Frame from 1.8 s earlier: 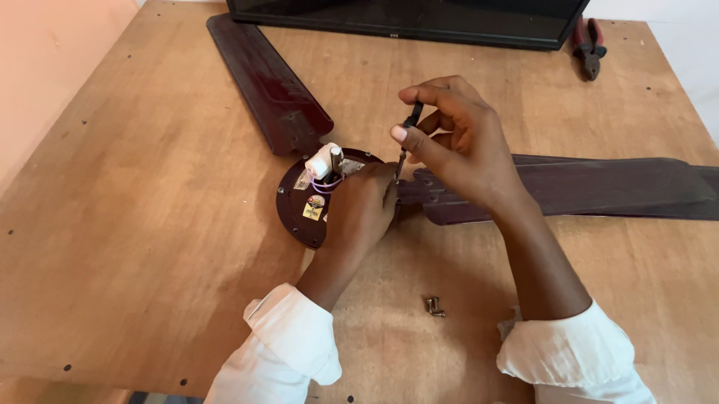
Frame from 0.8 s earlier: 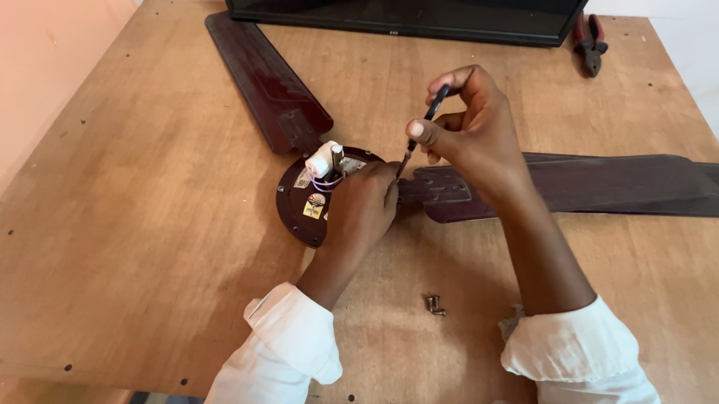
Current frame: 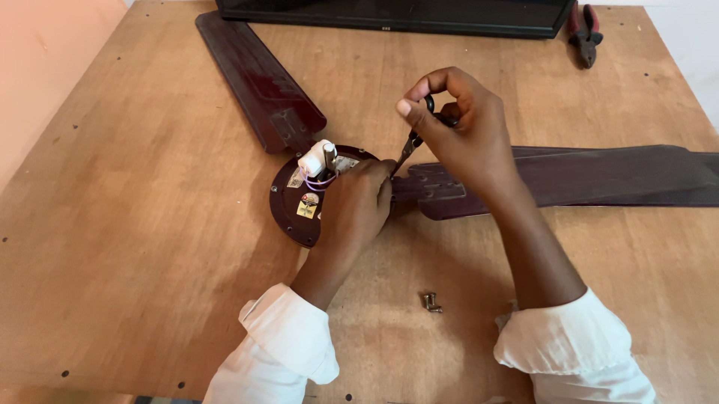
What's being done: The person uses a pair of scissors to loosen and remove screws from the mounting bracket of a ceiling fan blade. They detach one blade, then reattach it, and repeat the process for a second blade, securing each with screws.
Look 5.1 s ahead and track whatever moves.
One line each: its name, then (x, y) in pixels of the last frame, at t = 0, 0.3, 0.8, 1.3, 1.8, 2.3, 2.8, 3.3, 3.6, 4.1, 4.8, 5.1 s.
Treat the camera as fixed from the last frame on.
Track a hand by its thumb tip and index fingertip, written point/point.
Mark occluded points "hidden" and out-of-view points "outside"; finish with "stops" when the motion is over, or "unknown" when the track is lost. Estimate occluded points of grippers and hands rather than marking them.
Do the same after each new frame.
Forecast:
black-handled scissors: (417, 135) (413, 132) (404, 127) (420, 130) (424, 134) (421, 137) (415, 134) (408, 138) (407, 136) (406, 135) (464, 198) (432, 249)
left hand: (385, 180)/(392, 167) (385, 180)/(392, 168) (385, 181)/(392, 168) (384, 182)/(393, 169) (384, 182)/(394, 171) (384, 182)/(394, 169) (385, 181)/(392, 171) (385, 180)/(390, 175) (386, 182)/(389, 175) (386, 181)/(391, 173) (373, 184)/(388, 153) (371, 185)/(388, 149)
right hand: (405, 106)/(417, 96) (414, 142)/(408, 97) (382, 129)/(419, 101) (419, 90)/(455, 106) (429, 90)/(463, 115) (406, 88)/(406, 87) (413, 112)/(406, 69) (402, 122)/(406, 112) (394, 110)/(402, 98) (391, 106)/(407, 98) (445, 219)/(447, 204) (454, 253)/(447, 255)

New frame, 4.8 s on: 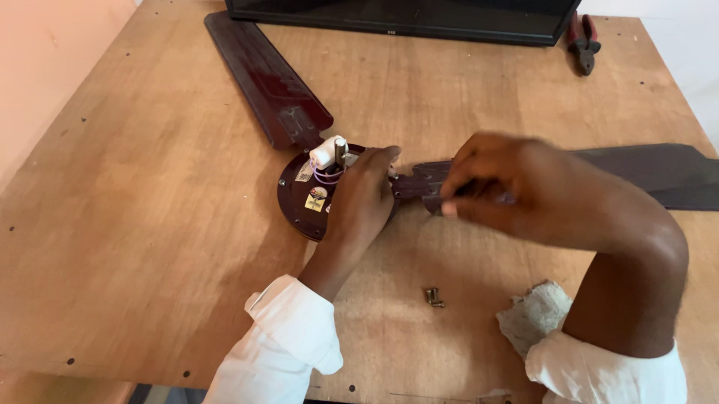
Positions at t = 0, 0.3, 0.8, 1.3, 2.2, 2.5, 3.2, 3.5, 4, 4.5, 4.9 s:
black-handled scissors: (472, 193) (441, 242) (464, 236) (455, 243) (441, 257) stops
dusty maroon fan blade: (584, 168) (561, 168) (564, 174) (562, 189) (548, 192) (554, 195) (551, 191) (550, 189) (549, 188) (558, 190) (560, 187)
small metal screw: (436, 294) (436, 294) (436, 294) (436, 294) (432, 297) (435, 243) (398, 183) (397, 182) hidden hidden hidden
left hand: (379, 180)/(394, 149) (377, 181)/(394, 146) (382, 182)/(396, 153) (383, 181)/(399, 153) (383, 186)/(398, 155) (382, 182)/(400, 152) (381, 178)/(399, 151) (382, 173)/(398, 144) (387, 188)/(409, 169) (398, 195)/(406, 182) (401, 184)/(406, 175)
right hand: (453, 214)/(454, 200) (461, 248)/(454, 250) (494, 216)/(489, 213) (482, 249)/(476, 233) (439, 305)/(432, 296) (441, 247)/(435, 238) (415, 198)/(402, 185) (415, 199)/(401, 187) (416, 203)/(402, 190) (420, 202)/(407, 189) (431, 191)/(428, 163)

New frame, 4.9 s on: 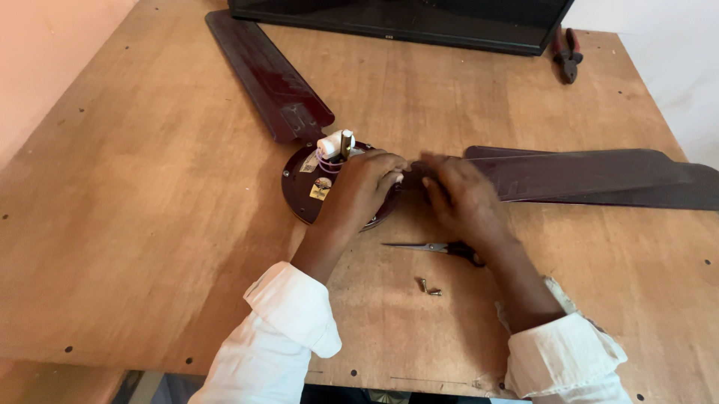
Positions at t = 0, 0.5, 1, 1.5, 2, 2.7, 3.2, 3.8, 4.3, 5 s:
left hand: (400, 174)/(405, 167) (390, 165)/(400, 160) (387, 164)/(397, 157) (392, 170)/(403, 168) (392, 175)/(405, 173) (395, 179)/(406, 178) (392, 180)/(406, 173) (391, 177)/(405, 173) stops
right hand: (428, 182)/(426, 156) (417, 209)/(424, 159) (412, 207)/(428, 161) (412, 206)/(431, 159) (414, 208)/(433, 153) (427, 177)/(422, 163) (422, 181)/(416, 167) (418, 197)/(411, 177) (418, 197)/(410, 177) (435, 196)/(434, 158)

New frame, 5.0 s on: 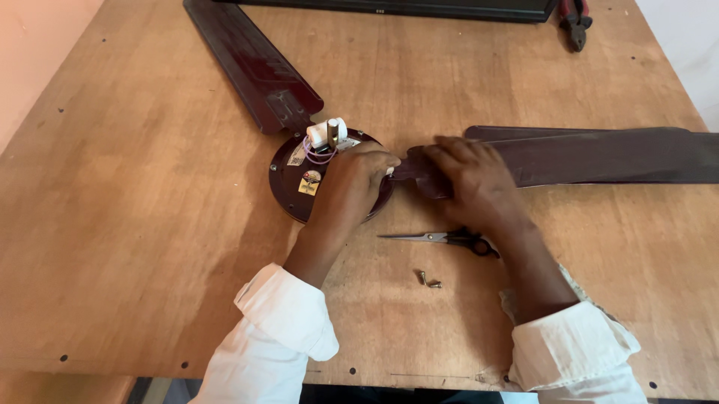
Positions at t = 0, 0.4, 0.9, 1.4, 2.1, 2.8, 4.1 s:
left hand: (384, 166)/(397, 161) (383, 168)/(399, 160) (383, 167)/(398, 162) (385, 168)/(399, 163) (387, 172)/(398, 159) (378, 173)/(381, 125) (376, 176)/(379, 120)
right hand: (430, 187)/(428, 147) (449, 191)/(432, 144) (448, 193)/(432, 146) (443, 190)/(433, 147) (415, 199)/(406, 151) (406, 182)/(398, 166) (400, 182)/(397, 169)

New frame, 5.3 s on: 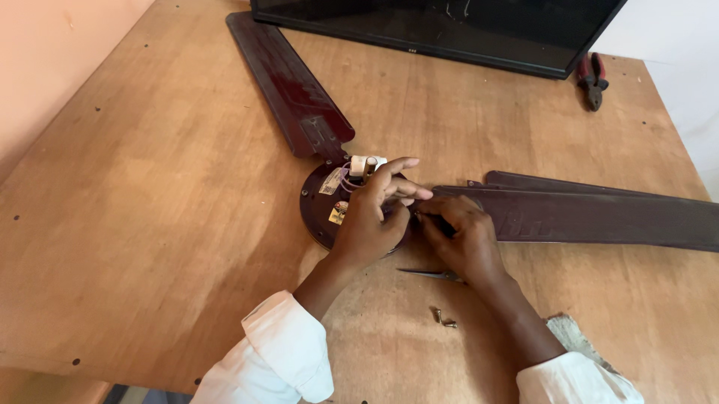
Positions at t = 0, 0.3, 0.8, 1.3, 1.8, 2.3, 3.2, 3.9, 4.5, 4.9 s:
black-handled scissors: (443, 275) (443, 275) (443, 275) (443, 275) (433, 275) (459, 230) (448, 243) (503, 194) (498, 179) (483, 130)
dusty maroon fan blade: (573, 218) (572, 219) (576, 218) (577, 217) (588, 217) (597, 219) stops
left hand: (401, 206)/(412, 158) (400, 207)/(415, 158) (403, 209)/(418, 161) (406, 210)/(425, 168) (405, 213)/(423, 172) (416, 197)/(420, 167) (431, 222)/(453, 202) (435, 205)/(458, 181) (428, 195)/(441, 179) (424, 180)/(438, 169)
right hand: (425, 220)/(421, 205) (423, 218)/(425, 209) (424, 220)/(423, 209) (431, 276)/(428, 259) (443, 285)/(427, 273) (457, 220)/(460, 206) (449, 216)/(451, 193) (451, 209)/(463, 188) (462, 193)/(467, 168) (454, 157)/(465, 117)

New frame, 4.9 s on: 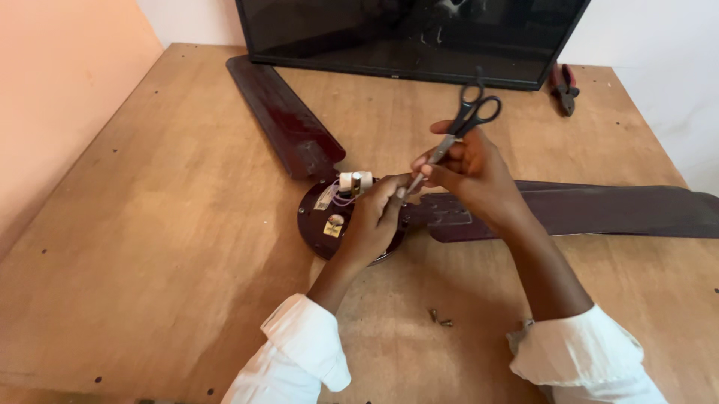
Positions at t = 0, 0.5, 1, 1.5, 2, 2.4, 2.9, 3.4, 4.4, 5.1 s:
black-handled scissors: (447, 140) (428, 156) (426, 161) (422, 165) (420, 165) (421, 164) (421, 162) (426, 164) (436, 176) (433, 178)
left hand: (404, 190)/(416, 178) (416, 198)/(416, 184) (418, 203)/(416, 193) (416, 202)/(415, 190) (413, 202)/(414, 190) (414, 202)/(413, 192) (406, 205)/(413, 193) (405, 209)/(418, 192) (403, 213)/(421, 195) (396, 217)/(418, 199)
right hand: (428, 167)/(435, 130) (423, 172)/(422, 154) (421, 154)/(434, 132) (416, 159)/(428, 138) (414, 159)/(425, 139) (415, 155)/(421, 129) (434, 139)/(432, 124) (438, 151)/(432, 138) (445, 144)/(444, 137) (462, 157)/(453, 136)

